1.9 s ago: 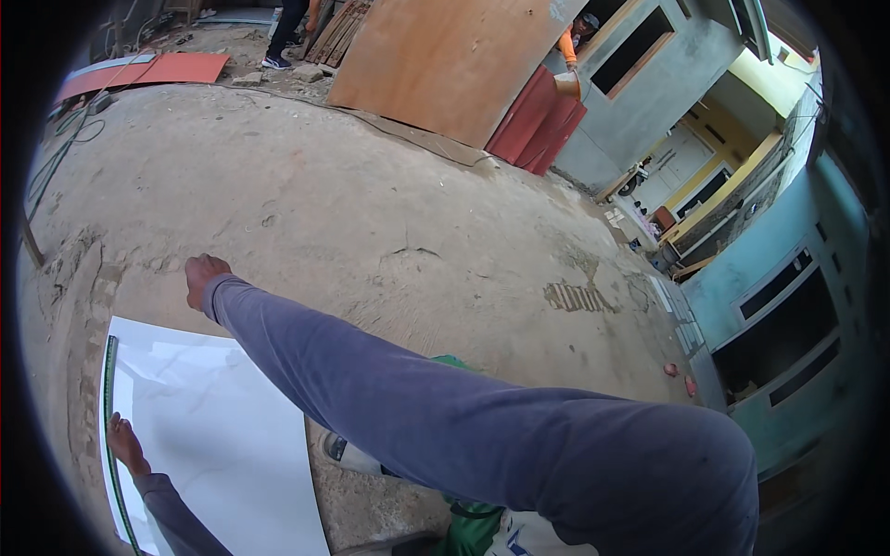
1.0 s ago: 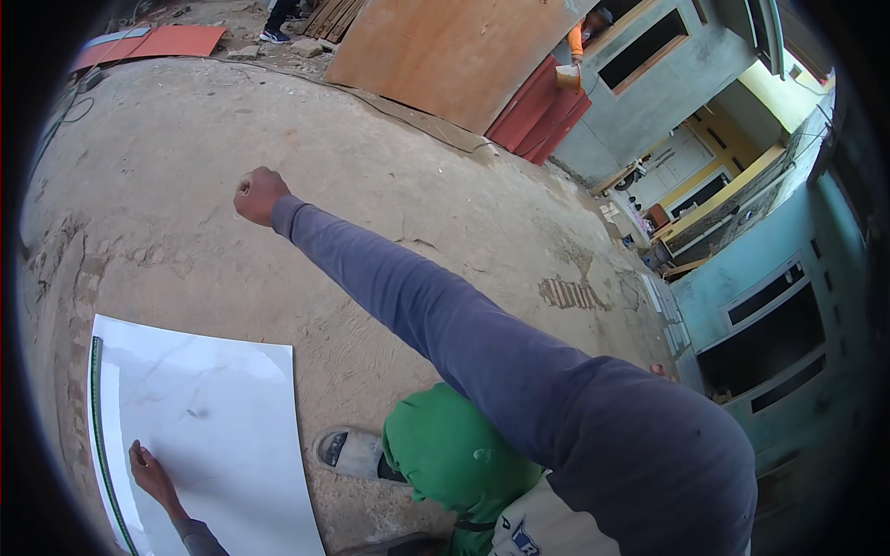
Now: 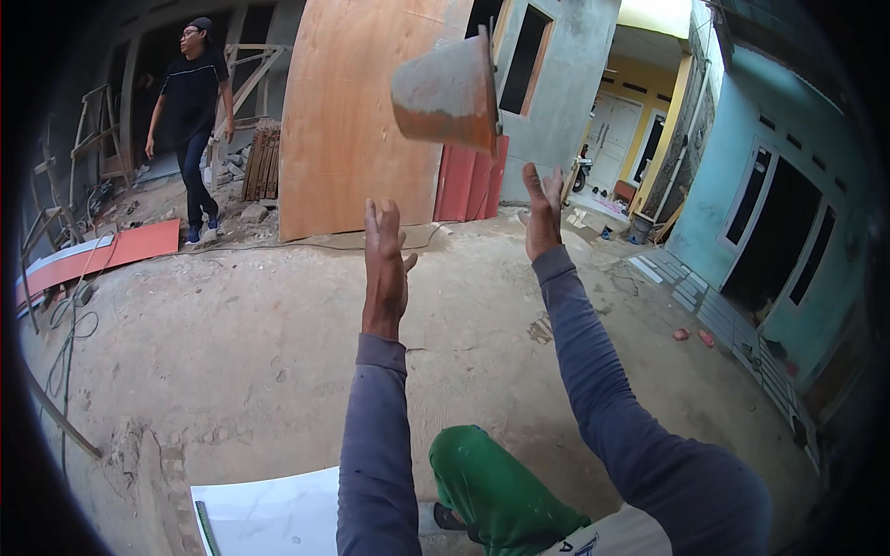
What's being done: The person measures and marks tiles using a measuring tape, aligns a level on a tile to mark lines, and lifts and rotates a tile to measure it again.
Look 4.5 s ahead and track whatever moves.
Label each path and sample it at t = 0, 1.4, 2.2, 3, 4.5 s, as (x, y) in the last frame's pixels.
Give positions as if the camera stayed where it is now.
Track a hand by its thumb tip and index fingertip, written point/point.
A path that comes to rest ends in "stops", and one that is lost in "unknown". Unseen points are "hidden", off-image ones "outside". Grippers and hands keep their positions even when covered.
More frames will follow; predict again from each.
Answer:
orange plastic bucket: (448, 95) (307, 437) outside hidden hidden
left hand: (386, 227)/(380, 223) (417, 469)/(444, 462) unknown
right hand: (517, 180)/(546, 167) (350, 408)/(350, 405) (216, 539)/(220, 536) outside (304, 553)/(300, 550)

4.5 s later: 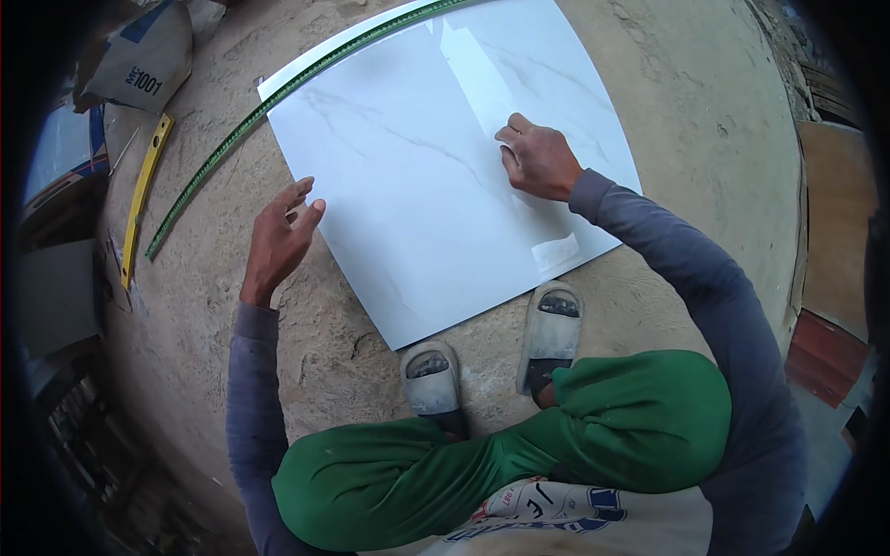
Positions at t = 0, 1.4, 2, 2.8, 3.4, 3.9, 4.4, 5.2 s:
green measuring tape strip: (270, 103) (280, 98) (277, 98) (286, 89) (280, 90) (282, 88) (281, 86) (272, 92)
small round marking disc: hidden (535, 153) (553, 170) (562, 169) (550, 170) (551, 170) (550, 170) (560, 104)
left hand: (323, 202)/(310, 183) (267, 101)/(264, 98) (240, 133)/(235, 121) (259, 102)/(252, 97) (264, 96)/(260, 94) (263, 95)/(264, 90) (264, 90)/(265, 86) (255, 98)/(255, 98)
right hand: (507, 151)/(509, 144) (548, 154)/(551, 150) (562, 173)/(568, 172) (564, 172)/(569, 172) (563, 170)/(570, 170) (565, 170)/(573, 168) (564, 169)/(571, 168) (565, 110)/(563, 109)

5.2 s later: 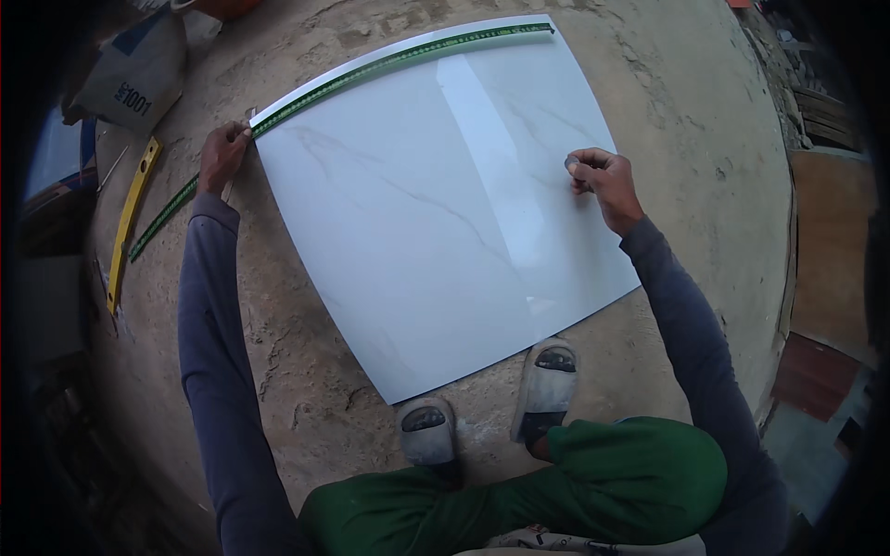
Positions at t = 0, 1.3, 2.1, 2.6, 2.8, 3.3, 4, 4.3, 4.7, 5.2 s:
green measuring tape strip: (264, 124) (262, 122) (259, 129) (269, 124) (261, 131) (274, 120) (284, 111) (285, 113) (285, 111) (293, 105)
small round marking disc: (570, 163) (571, 42) (558, 25) hidden hidden hidden hidden hidden hidden hidden
left hand: (246, 129)/(246, 128) (243, 127)/(240, 129) (242, 132)/(240, 135) (249, 129)/(246, 132) (247, 130)/(245, 134) (255, 127)/(253, 126) (259, 120)/(258, 118) (261, 121)/(260, 118) (259, 121)/(257, 119) (266, 117)/(264, 114)
right hand: (572, 165)/(569, 162) (570, 36)/(568, 42) (565, 24)/(570, 30) (565, 21)/(562, 18) (561, 22)/(558, 17) (557, 19)/(567, 35) (561, 19)/(563, 31) (561, 18)/(567, 31) (558, 18)/(566, 31) (568, 18)/(578, 30)

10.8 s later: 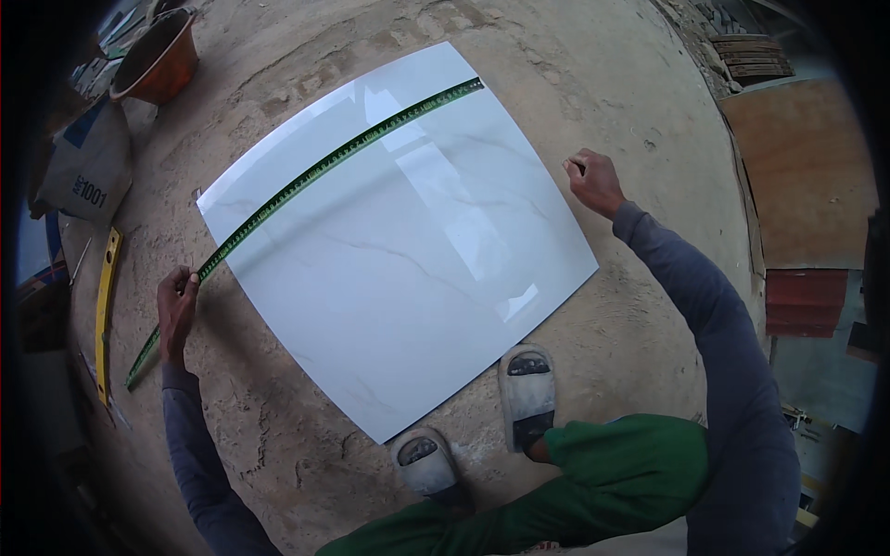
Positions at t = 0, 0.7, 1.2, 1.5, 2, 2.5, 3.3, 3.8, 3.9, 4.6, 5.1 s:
green measuring tape strip: (220, 254) (389, 417) (397, 410) (391, 414) (392, 414) (394, 409) (392, 423) (391, 424) (390, 425) (392, 416) (398, 402)
left hand: (192, 274)/(191, 280) (362, 433)/(361, 431) (370, 429)/(369, 423) (365, 430)/(363, 423) (367, 429)/(363, 422) (366, 426)/(363, 421) (356, 434)/(354, 434) (356, 435)/(354, 436) (357, 434)/(355, 435) (362, 434)/(359, 429) (366, 432)/(365, 426)
right hand: (568, 160)/(570, 163) (611, 244)/(611, 246) (613, 240)/(612, 240) (610, 240)/(608, 241) (615, 246)/(612, 245) (620, 242)/(618, 240) (593, 257)/(594, 257) (593, 261)/(593, 258) (594, 261)/(594, 258) (599, 247)/(599, 243) (603, 238)/(604, 234)

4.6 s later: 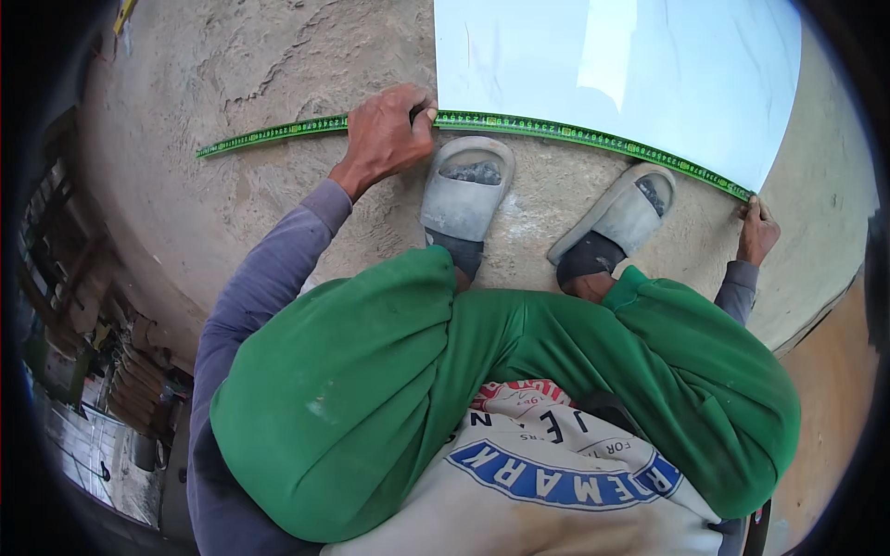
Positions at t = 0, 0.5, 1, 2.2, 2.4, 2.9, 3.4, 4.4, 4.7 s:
green measuring tape strip: (469, 121) (483, 115) (485, 115) (469, 121) (470, 119) (408, 76) (249, 62) (253, 16) (253, 16)
left hand: (425, 111)/(424, 105) (432, 111)/(435, 105) (434, 111)/(436, 106) (413, 110)/(414, 107) (426, 105)/(424, 104) (359, 84)/(356, 82) (239, 94)/(225, 83) (294, 32)/(271, 35) (302, 28)/(277, 29)
right hand: (754, 196)/(753, 195) (760, 196)/(759, 195) (762, 198)/(760, 196) (751, 194)/(751, 191) (746, 213)/(744, 218) (743, 202)/(735, 205) (744, 135)/(740, 140) unknown

